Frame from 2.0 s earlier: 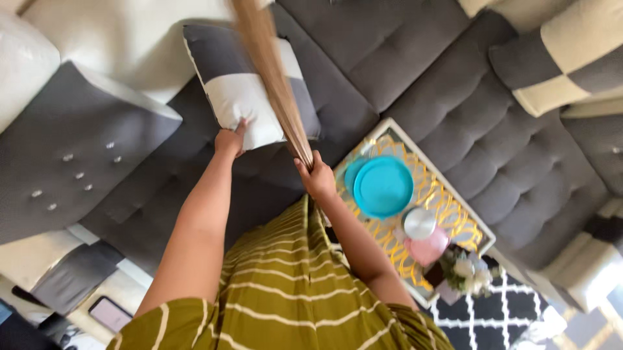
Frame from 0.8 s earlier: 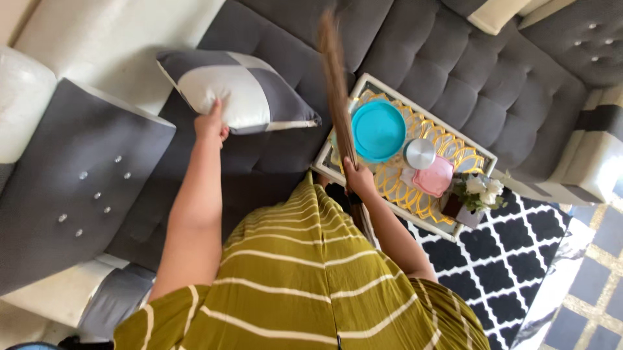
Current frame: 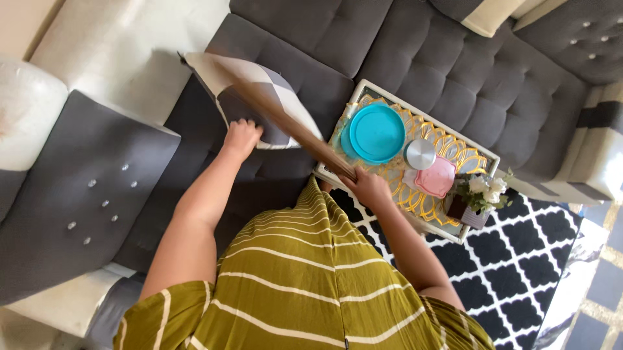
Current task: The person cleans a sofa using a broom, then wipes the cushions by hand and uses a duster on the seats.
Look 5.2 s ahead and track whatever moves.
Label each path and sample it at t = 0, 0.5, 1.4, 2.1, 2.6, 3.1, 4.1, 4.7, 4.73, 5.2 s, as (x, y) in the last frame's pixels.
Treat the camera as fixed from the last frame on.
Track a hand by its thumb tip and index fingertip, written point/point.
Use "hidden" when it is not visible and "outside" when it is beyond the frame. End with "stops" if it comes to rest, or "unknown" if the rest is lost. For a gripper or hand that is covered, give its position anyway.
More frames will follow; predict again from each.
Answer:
brown stick broom: (310, 141) (318, 137) (321, 108) (295, 189) (314, 234) (290, 256) (337, 274) (340, 185) (341, 187) (360, 139)
grey and white checkered cushion: (255, 101) (256, 113) (205, 61) (161, 88) stops
left hand: (253, 131)/(254, 130) (242, 148)/(241, 144) (150, 78)/(135, 66) (182, 191)/(166, 185) (243, 298)/(228, 300) (245, 348)/outside (235, 309)/(221, 308) (250, 229)/(238, 222) (250, 224)/(238, 217) (277, 155)/(268, 143)
right hand: (344, 170)/(357, 171) (339, 181)/(348, 180) (332, 158)/(339, 165) (323, 198)/(322, 193) (340, 224)/(338, 213) (325, 248)/(338, 238) (361, 267)/(373, 259) (351, 212)/(354, 203) (352, 212)/(353, 202) (370, 152)/(371, 169)

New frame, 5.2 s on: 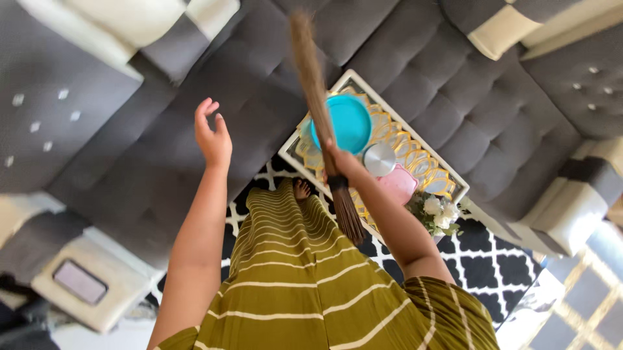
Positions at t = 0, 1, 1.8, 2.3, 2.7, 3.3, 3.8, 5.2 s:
brown stick broom: (323, 126) (412, 134) (480, 139) (440, 122) (520, 204) (516, 187) (533, 195) (510, 256)
left hand: (219, 117)/(210, 101) (290, 33)/(294, 17) (399, 82)/(406, 69) (452, 112)/(461, 99) (441, 109)/(449, 97) (449, 114)/(457, 103) (455, 126)/(463, 117) (439, 100)/(451, 88)
right hand: (329, 143)/(327, 162) (406, 134)/(396, 143) (465, 159)/(464, 155) (447, 152)/(445, 152) (512, 193)/(499, 200) (500, 189)/(492, 187) (519, 196)/(509, 196) (500, 244)/(492, 248)

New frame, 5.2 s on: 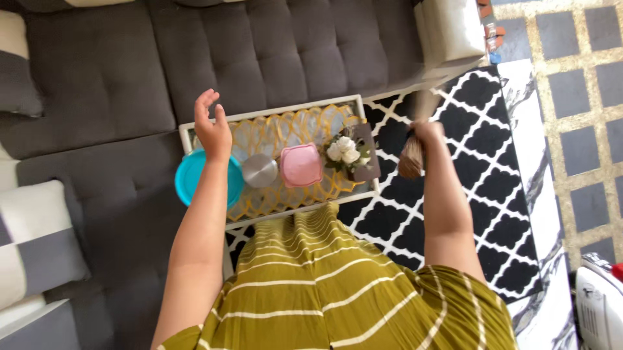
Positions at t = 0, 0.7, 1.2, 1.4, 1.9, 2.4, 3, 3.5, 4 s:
brown stick broom: (421, 122) (346, 124) (316, 147) (376, 147) (358, 151) (242, 288) (250, 330) (277, 291) (250, 295)
left hand: (220, 105)/(213, 90) (164, 150)/(159, 138) (246, 129)/(244, 116) (255, 151)/(253, 138) (217, 258)/(206, 249) outside outside outside outside
right hand: (404, 122)/(405, 129) (343, 128)/(340, 127) (324, 160)/(326, 166) (359, 160)/(361, 163) (346, 158)/(348, 157) (266, 292)/(266, 283) (298, 338)/(283, 320) (302, 318)/(307, 297) (288, 320)/(286, 300)

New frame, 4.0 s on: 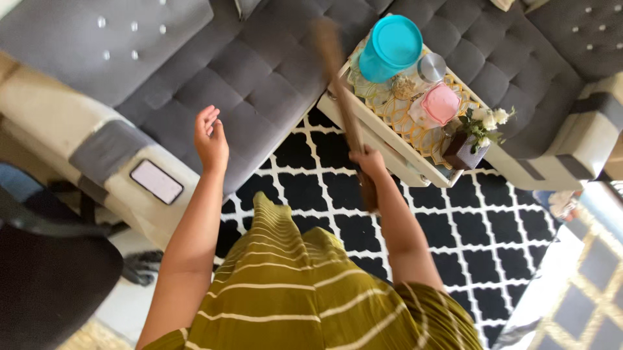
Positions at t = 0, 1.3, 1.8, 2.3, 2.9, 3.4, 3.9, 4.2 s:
brown stick broom: (349, 119) (174, 111) (156, 253) outside outside (86, 260) (96, 276) outside
left hand: (218, 123)/(214, 108) (168, 189)/(152, 185) (127, 348)/outside outside outside outside outside outside
right hand: (347, 163)/(355, 154) (260, 115)/(246, 98) (185, 222)/(178, 207) (16, 201)/(5, 177) (32, 198)/(16, 180) (119, 240)/(116, 225) (152, 254)/(146, 247) outside

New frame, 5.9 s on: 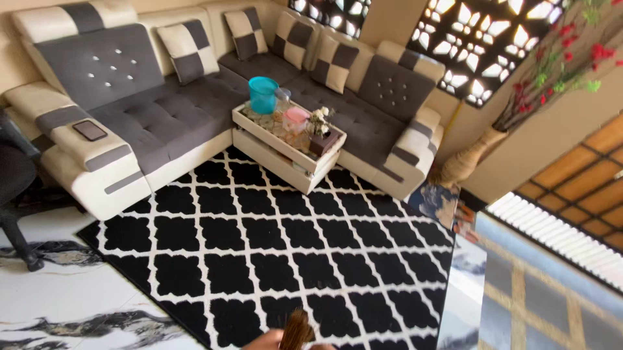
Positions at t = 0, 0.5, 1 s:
brown stick broom: (296, 331) (289, 349) hidden
right hand: (300, 320)/(302, 312) (307, 336)/(309, 329) (362, 287)/(321, 272)

